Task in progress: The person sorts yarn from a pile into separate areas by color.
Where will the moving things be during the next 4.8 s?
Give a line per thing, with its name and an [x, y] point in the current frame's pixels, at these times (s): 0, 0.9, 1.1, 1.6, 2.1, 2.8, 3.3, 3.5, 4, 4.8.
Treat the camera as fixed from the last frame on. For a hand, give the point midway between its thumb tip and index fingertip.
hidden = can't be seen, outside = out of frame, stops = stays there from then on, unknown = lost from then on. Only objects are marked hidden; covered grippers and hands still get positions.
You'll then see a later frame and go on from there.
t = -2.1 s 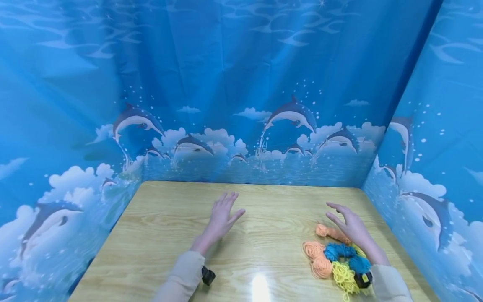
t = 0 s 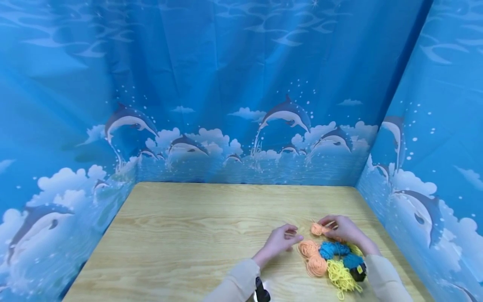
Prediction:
thick orange yarn skein: [312, 258] [314, 258] [313, 258] [309, 258] [293, 243] [267, 227] [248, 220] [240, 218] [226, 216] [203, 222]
left hand: [300, 234] [312, 247] [311, 247] [306, 246] [290, 231] [263, 215] [244, 209] [237, 206] [222, 204] [203, 209]

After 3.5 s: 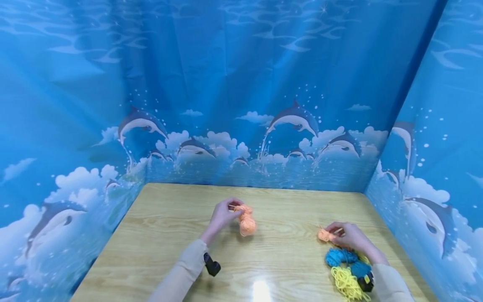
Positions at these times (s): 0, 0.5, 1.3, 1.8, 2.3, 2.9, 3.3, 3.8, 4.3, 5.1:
thick orange yarn skein: [246, 221] [232, 218] [210, 223] stops
thin orange yarn skein: [330, 237] [330, 237] [330, 237] [330, 237] [330, 235] [328, 228] [321, 224] [312, 219] [296, 216] [273, 215]
left hand: [243, 209] [229, 206] [209, 211] [209, 209] [208, 208] [211, 215] stops
right hand: [329, 237] [328, 237] [329, 237] [329, 237] [328, 236] [324, 226] [316, 222] [307, 215] [291, 209] [269, 207]

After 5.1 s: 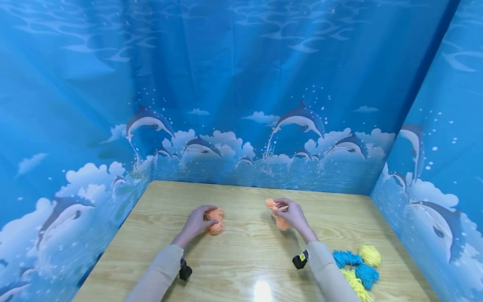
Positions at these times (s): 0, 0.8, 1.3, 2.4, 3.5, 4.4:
thin orange yarn skein: [278, 215] [259, 215] [249, 217] [234, 218] [228, 221] [229, 219]
left hand: [216, 215] [216, 214] [216, 214] [216, 214] [215, 211] [224, 204]
right hand: [274, 207] [256, 208] [246, 210] [233, 211] [231, 213] [252, 206]

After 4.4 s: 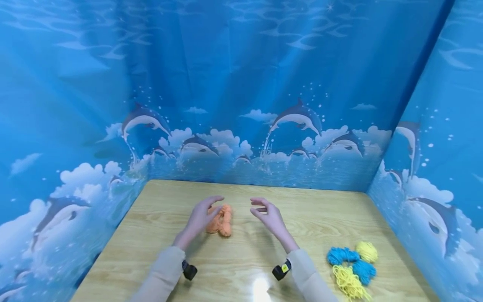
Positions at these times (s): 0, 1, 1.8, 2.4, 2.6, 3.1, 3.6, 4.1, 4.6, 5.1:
long blue yarn skein: [343, 255] [343, 255] [343, 255] [343, 255] [343, 255] [343, 255] [344, 254] [344, 254] [339, 250] [321, 226]
left hand: [222, 203] [257, 206] [281, 213] [301, 223] [309, 227] [326, 242] [337, 252] [339, 256] [333, 251] [316, 231]
right hand: [250, 204] [301, 212] [336, 226] [354, 242] [357, 246] [362, 256] [360, 265] stops

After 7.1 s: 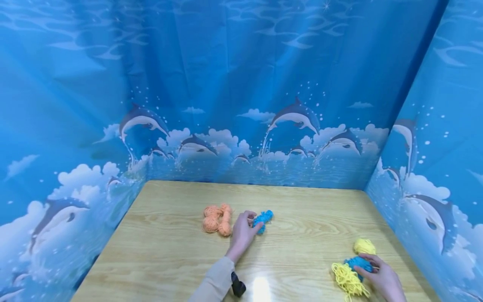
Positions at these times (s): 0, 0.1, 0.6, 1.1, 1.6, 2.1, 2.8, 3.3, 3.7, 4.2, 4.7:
blue yarn ball: [359, 267] [359, 267] [359, 266] [357, 262] [348, 246] [337, 232] [313, 220] [304, 218] [294, 217] [280, 223] [275, 224]
right hand: [354, 262] [354, 262] [353, 262] [351, 257] [344, 240] [333, 227] [310, 218] [301, 215] [290, 214] [276, 221] [272, 220]

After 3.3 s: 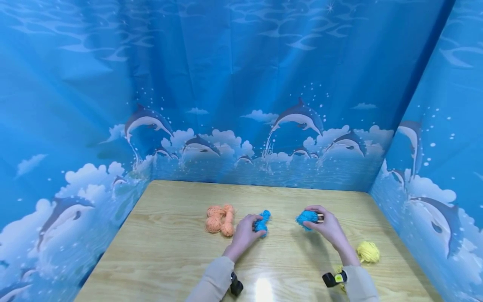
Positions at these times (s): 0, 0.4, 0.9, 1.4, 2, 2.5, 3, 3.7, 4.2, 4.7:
blue yarn ball: [307, 219] [297, 218] [282, 224] [277, 225] stops
loose yellow yarn bundle: [342, 279] [342, 279] [342, 279] [342, 279] [342, 279] [342, 279] [342, 279] [342, 279] [354, 280] [355, 285]
left hand: [264, 225] [263, 225] [263, 224] [263, 223] [265, 218] [276, 219] [301, 228] [336, 255] [356, 282] [356, 287]
right hand: [304, 216] [293, 215] [278, 222] [275, 221] [289, 211] [309, 212] [340, 219] [359, 236] [360, 246] [360, 249]

